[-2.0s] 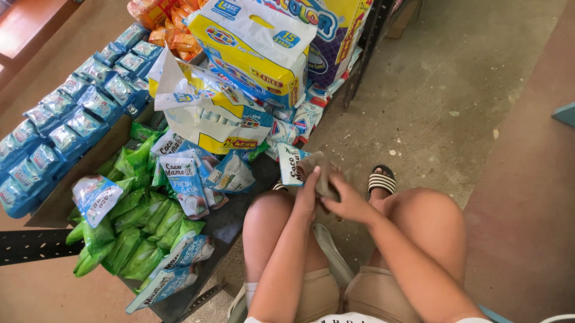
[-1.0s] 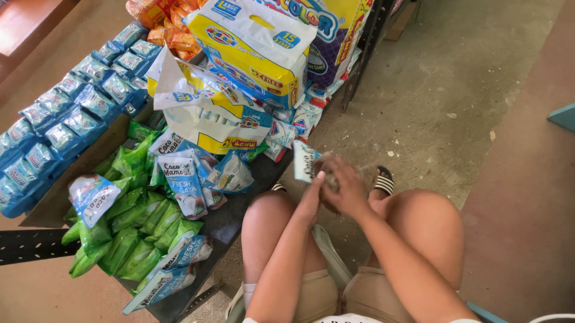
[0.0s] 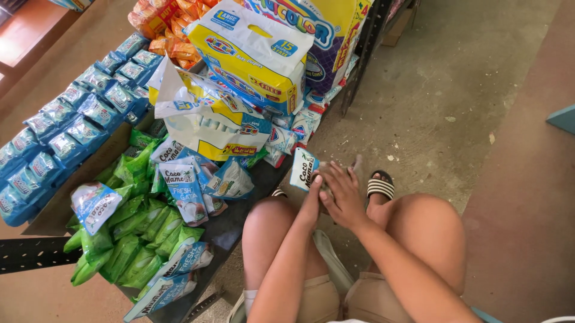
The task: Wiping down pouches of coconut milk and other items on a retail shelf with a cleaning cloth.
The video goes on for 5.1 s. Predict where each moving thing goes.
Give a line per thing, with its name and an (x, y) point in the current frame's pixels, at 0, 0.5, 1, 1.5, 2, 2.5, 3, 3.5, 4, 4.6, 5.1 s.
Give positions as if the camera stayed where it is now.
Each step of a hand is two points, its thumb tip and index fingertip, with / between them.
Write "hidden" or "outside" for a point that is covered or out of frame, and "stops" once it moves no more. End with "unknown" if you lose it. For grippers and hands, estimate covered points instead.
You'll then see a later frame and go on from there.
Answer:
blue and white Coco Mama coconut milk pouch: (308, 172) (304, 174) (322, 177) (309, 172) (321, 177) (339, 202) (320, 178) (319, 170) (320, 172) (322, 173) (325, 176)
brown cleaning cloth: (337, 184) (330, 185) (339, 201) (326, 196) (331, 202) (347, 190) (333, 195) (331, 190) (328, 195) (332, 179) (333, 176)
left hand: (318, 168)/(324, 176) (309, 169)/(321, 171) (339, 176)/(336, 176) (314, 170)/(315, 169) (315, 171)/(334, 179) (329, 172)/(345, 178) (325, 174)/(340, 172) (322, 173)/(334, 169) (317, 172)/(330, 173) (328, 182)/(339, 182) (326, 189)/(334, 190)
right hand: (320, 189)/(317, 168) (321, 188)/(324, 167) (341, 176)/(330, 160) (330, 178)/(317, 163) (329, 175)/(326, 156) (342, 168)/(344, 149) (326, 179)/(328, 156) (325, 190)/(322, 165) (326, 189)/(324, 164) (323, 192)/(320, 166) (326, 187)/(324, 162)

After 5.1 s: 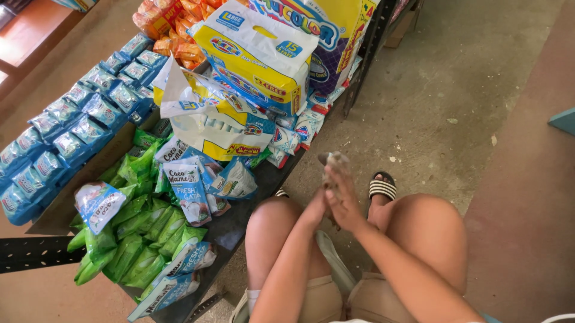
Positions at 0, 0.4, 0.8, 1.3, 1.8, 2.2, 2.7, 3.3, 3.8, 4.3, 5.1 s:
blue and white Coco Mama coconut milk pouch: (326, 177) (316, 170) (318, 170) (321, 180) (329, 181) (324, 180) (324, 181) (332, 182) (337, 183) (307, 177) (340, 157)
brown cleaning cloth: (334, 176) (329, 166) (334, 170) (334, 185) (339, 196) (335, 195) (335, 195) (337, 204) (346, 208) (332, 205) (337, 192)
left hand: (327, 190)/(335, 191) (322, 180)/(332, 184) (320, 182)/(331, 185) (321, 186)/(328, 192) (324, 168)/(340, 160) (320, 170)/(336, 161) (322, 175)/(335, 164) (332, 176)/(332, 164) (358, 205)/(331, 162) (283, 177)/(302, 163) (287, 170)/(306, 184)
right hand: (328, 187)/(326, 162) (316, 195)/(315, 170) (320, 196)/(317, 169) (331, 184)/(323, 161) (334, 178)/(332, 157) (335, 179)/(330, 156) (333, 178)/(333, 154) (338, 173)/(337, 154) (341, 172)/(338, 154) (330, 169)/(325, 163) (366, 154)/(362, 159)

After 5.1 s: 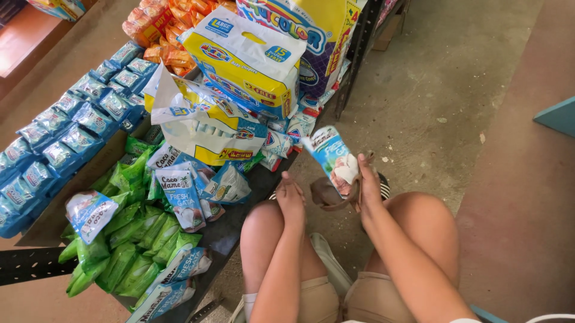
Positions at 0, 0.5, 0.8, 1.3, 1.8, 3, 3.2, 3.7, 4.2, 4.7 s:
blue and white Coco Mama coconut milk pouch: (334, 161) (305, 178) (303, 173) (312, 176) (329, 209) (332, 213) (322, 204) (312, 192) (313, 191) (322, 189)
brown cleaning cloth: (332, 195) (320, 209) (310, 208) (326, 202) (335, 195) (338, 189) (326, 198) (318, 210) (324, 220) (327, 219)
left hand: (282, 174)/(301, 188) (296, 170)/(313, 171) (297, 191)/(299, 173) (298, 179)/(323, 177) (319, 181)/(335, 208) (333, 187)/(347, 195) (316, 170)/(333, 178) (302, 180)/(317, 179) (306, 180)/(306, 173) (318, 183)/(320, 176)
right hand: (360, 157)/(356, 162) (304, 221)/(308, 203) (298, 228)/(297, 189) (312, 213)/(315, 177) (333, 180)/(337, 157) (338, 175)/(334, 158) (321, 182)/(325, 160) (313, 197)/(308, 174) (316, 187)/(310, 178) (324, 192)/(318, 179)

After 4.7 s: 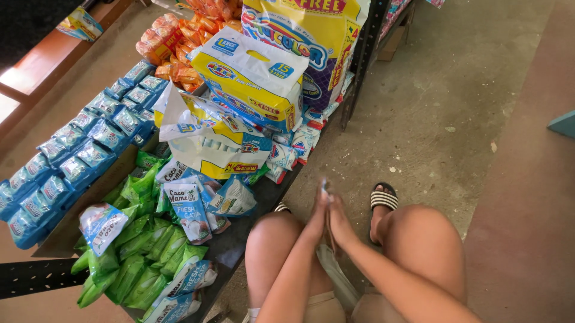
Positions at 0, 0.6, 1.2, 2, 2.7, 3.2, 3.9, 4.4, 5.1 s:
blue and white Coco Mama coconut milk pouch: (325, 195) (314, 195) (314, 199) (341, 212) (346, 216) (339, 210) (342, 214) (343, 238) (345, 223)
brown cleaning cloth: (331, 226) (323, 225) (341, 220) (321, 195) (323, 200) (319, 195) (345, 179) (332, 179) (347, 180)
left hand: (321, 189)/(324, 182) (314, 186)/(308, 177) (282, 189)/(303, 175) (347, 205)/(342, 193) (353, 211)/(349, 196) (342, 205)/(342, 196) (343, 204)/(344, 195) (349, 220)/(347, 220) (349, 217)/(345, 217)
right hand: (327, 198)/(320, 186) (324, 202)/(323, 189) (342, 183)/(339, 190) (357, 174)/(367, 158) (357, 173)/(369, 158) (349, 174)/(364, 157) (348, 177)/(353, 159) (342, 179)/(340, 165) (358, 172)/(354, 164)

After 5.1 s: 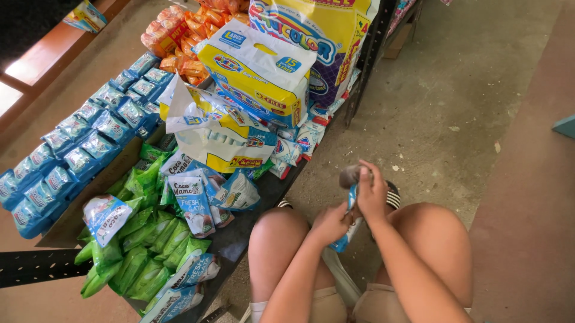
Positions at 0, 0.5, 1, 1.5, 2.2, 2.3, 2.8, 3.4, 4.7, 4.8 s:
blue and white Coco Mama coconut milk pouch: (348, 222) (335, 203) (314, 175) (318, 187) (322, 177) (329, 199) (333, 205) (330, 206) (331, 189) (333, 183)
brown cleaning cloth: (350, 179) (344, 162) (334, 182) (340, 177) (339, 197) (340, 205) (340, 202) (338, 206) (350, 208) (353, 208)
left hand: (352, 215)/(347, 216) (324, 189)/(336, 196) (310, 178)/(312, 168) (318, 189)/(331, 190) (316, 185)/(327, 186) (324, 185)/(332, 189) (330, 190)/(337, 197) (324, 191)/(336, 193) (317, 185)/(321, 175) (345, 199)/(337, 186)
right hand: (362, 171)/(358, 163) (353, 174)/(364, 153) (319, 202)/(314, 180) (323, 194)/(318, 179) (322, 191)/(324, 184) (330, 182)/(334, 177) (338, 179)/(343, 176) (330, 184)/(335, 178) (355, 174)/(347, 186) (360, 172)/(353, 179)

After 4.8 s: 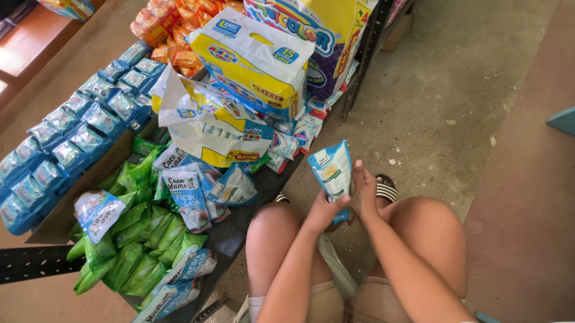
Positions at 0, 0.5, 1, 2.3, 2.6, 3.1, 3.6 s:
blue and white Coco Mama coconut milk pouch: (332, 177) (299, 166) (317, 174) (328, 187) (336, 192) (327, 195) (343, 208)
brown cleaning cloth: (352, 202) (323, 193) (340, 209) (348, 211) (327, 183) (315, 179) (352, 192)
left hand: (344, 193)/(336, 180) (306, 175)/(308, 176) (317, 176)/(323, 177) (316, 176)/(309, 169) (346, 186)/(329, 165) (332, 184)/(331, 175) (354, 194)/(356, 195)
right hand: (359, 165)/(352, 172) (311, 199)/(319, 174) (349, 168)/(347, 162) (353, 162)/(344, 159) (335, 170)/(335, 155) (328, 179)/(326, 157) (350, 156)/(343, 163)

